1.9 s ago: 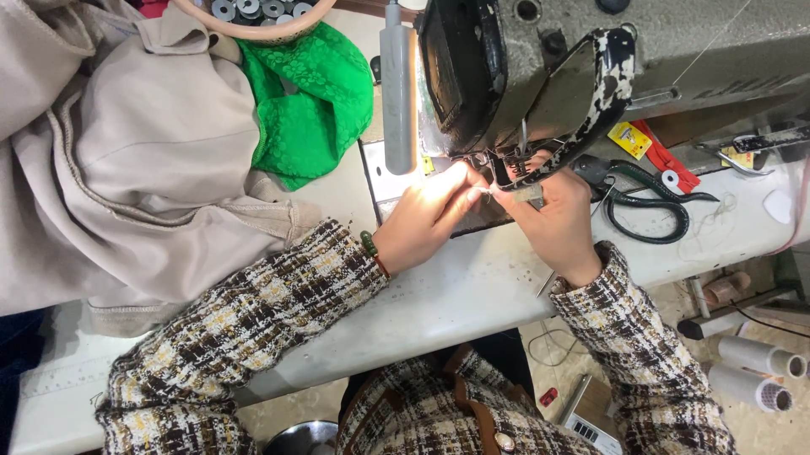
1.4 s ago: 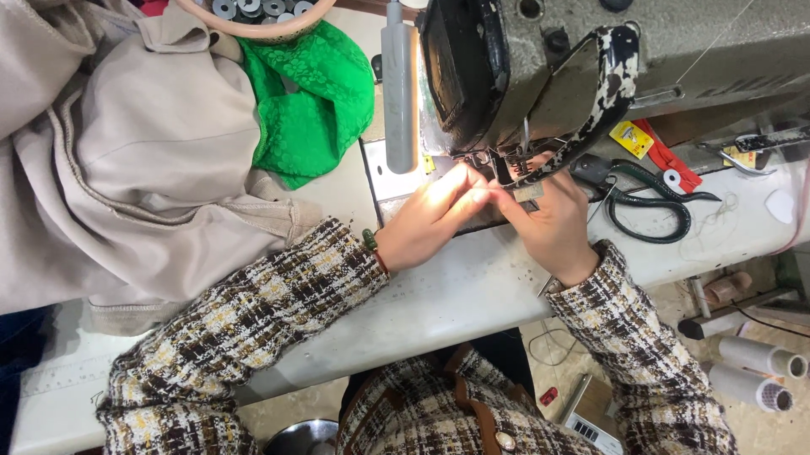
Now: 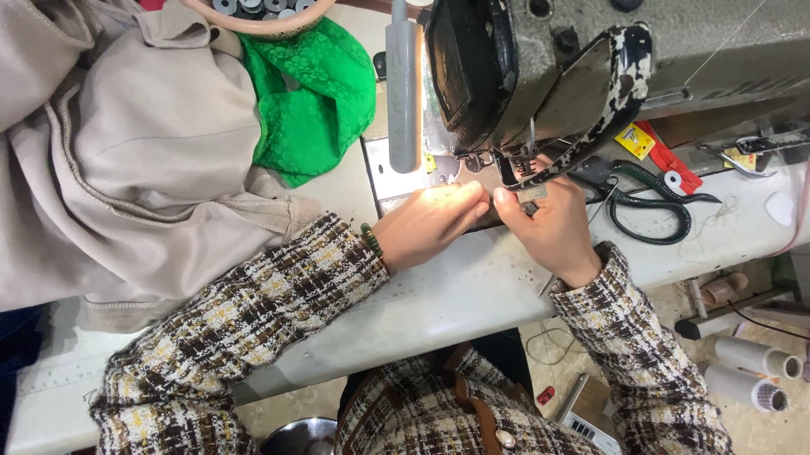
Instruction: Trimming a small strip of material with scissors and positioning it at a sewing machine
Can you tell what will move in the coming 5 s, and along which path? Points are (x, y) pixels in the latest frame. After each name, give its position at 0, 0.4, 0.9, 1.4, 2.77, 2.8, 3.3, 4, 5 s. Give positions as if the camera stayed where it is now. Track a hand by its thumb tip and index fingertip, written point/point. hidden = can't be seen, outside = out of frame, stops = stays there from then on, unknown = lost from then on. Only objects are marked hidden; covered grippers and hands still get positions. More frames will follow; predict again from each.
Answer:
left hand: (483, 209)/(476, 212) (487, 205)/(476, 206) (483, 217)/(490, 208) (479, 218)/(479, 218) (477, 197)/(480, 187) (479, 197)/(482, 188) (480, 199)/(472, 191) (488, 194)/(485, 193) (480, 204)/(476, 207)
right hand: (496, 188)/(505, 181) (497, 193)/(498, 185) (495, 211)/(499, 225) (490, 211)/(488, 202) (497, 198)/(494, 196) (498, 198)/(494, 197) (504, 197)/(496, 198) (497, 194)/(484, 196) (501, 199)/(491, 202)

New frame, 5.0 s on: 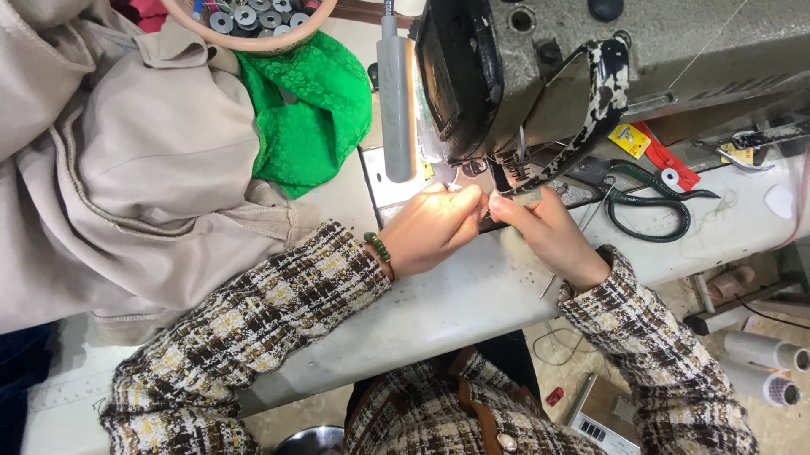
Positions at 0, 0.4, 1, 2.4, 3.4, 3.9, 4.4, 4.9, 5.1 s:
left hand: (477, 214)/(472, 217) (483, 214)/(473, 215) (476, 218)/(479, 219) (478, 217)/(475, 226) (486, 214)/(479, 224) (475, 214)/(471, 226) (440, 197)/(443, 201) (450, 206)/(452, 201) (458, 204)/(461, 204)
right hand: (498, 207)/(488, 210) (496, 208)/(488, 224) (489, 214)/(496, 222) (493, 220)/(510, 238) (496, 207)/(507, 238) (492, 222)/(508, 238) (581, 169)/(591, 164) (488, 196)/(493, 190) (490, 189)/(504, 186)

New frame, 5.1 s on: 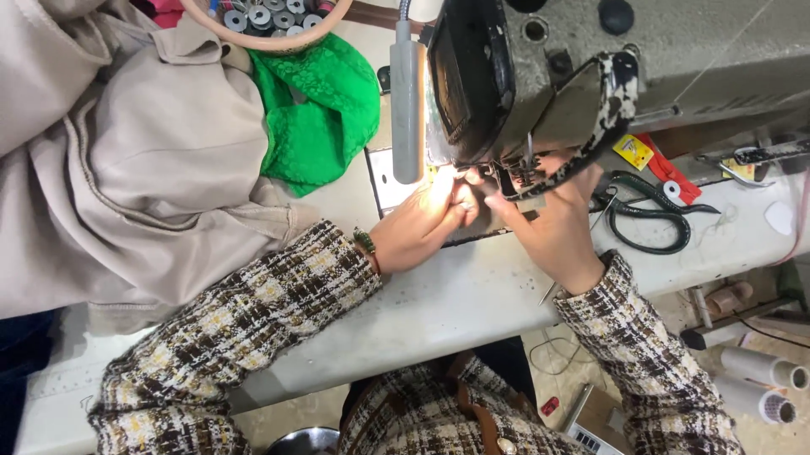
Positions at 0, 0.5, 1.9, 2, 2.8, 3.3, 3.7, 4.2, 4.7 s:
thin metal rod tool: (551, 291) (551, 291) (606, 156) (611, 145) (551, 209) (509, 254) (504, 248) (502, 251) (505, 256)
left hand: (464, 206)/(467, 206) (486, 231)/(487, 191) (483, 212)/(494, 207) (483, 211)/(493, 207) (485, 218)/(494, 207) (484, 211)/(495, 200) (487, 218)/(494, 206) (494, 226)/(493, 229) (498, 220)/(502, 230)
right hand: (496, 193)/(510, 190) (535, 199)/(542, 189) (600, 171)/(598, 167) (618, 158)/(612, 153) (567, 237)/(555, 220) (511, 258)/(491, 223) (515, 257)/(495, 222) (512, 259)/(498, 230) (504, 255)/(492, 232)

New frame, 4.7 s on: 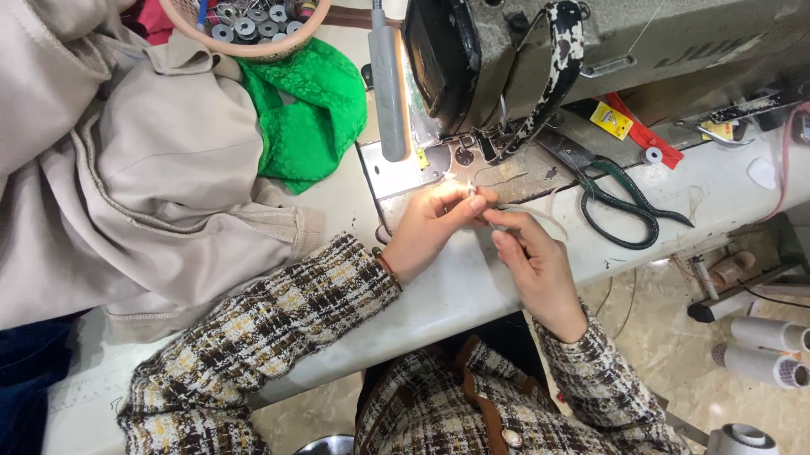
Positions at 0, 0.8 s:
narrow beige fabric strip: (473, 192) (478, 210)
left hand: (488, 197)/(493, 206) (492, 213)/(485, 222)

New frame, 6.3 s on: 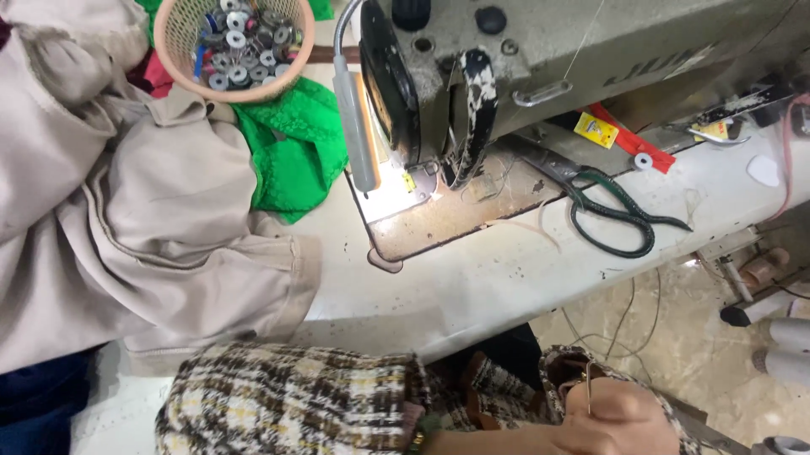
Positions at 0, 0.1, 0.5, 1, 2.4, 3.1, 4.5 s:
narrow beige fabric strip: hidden hidden (440, 220) hidden (446, 221) (466, 249) (446, 229)
thin metal rod tool: (589, 385) (539, 406) hidden hidden hidden hidden hidden
right hand: (607, 410)/(629, 406) (593, 357)/(609, 352) (492, 187)/(490, 172) (436, 236)/(448, 231) (464, 221)/(467, 214) (512, 232)/(513, 236) (451, 217)/(456, 224)

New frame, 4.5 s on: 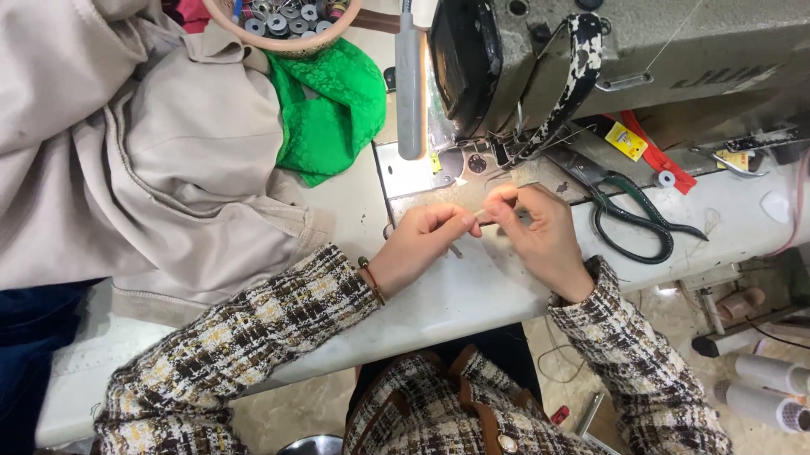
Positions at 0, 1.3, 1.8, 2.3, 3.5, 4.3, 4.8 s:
narrow beige fabric strip: (477, 216) (483, 214) (472, 201) (495, 200) (466, 213) (463, 189) (469, 191)
small metal thread snips: hidden hidden hidden hidden hidden (584, 142) (509, 195)
left hand: (474, 214)/(483, 231) (470, 214)/(479, 216) (466, 200)/(472, 198) (477, 200)/(480, 201) (468, 185)/(477, 186) stops
right hand: (484, 205)/(486, 213) (486, 206)/(495, 212) (578, 165)/(574, 164) (638, 164)/(636, 157) (563, 124)/(571, 133) (596, 156)/(593, 133) (518, 203)/(532, 206)

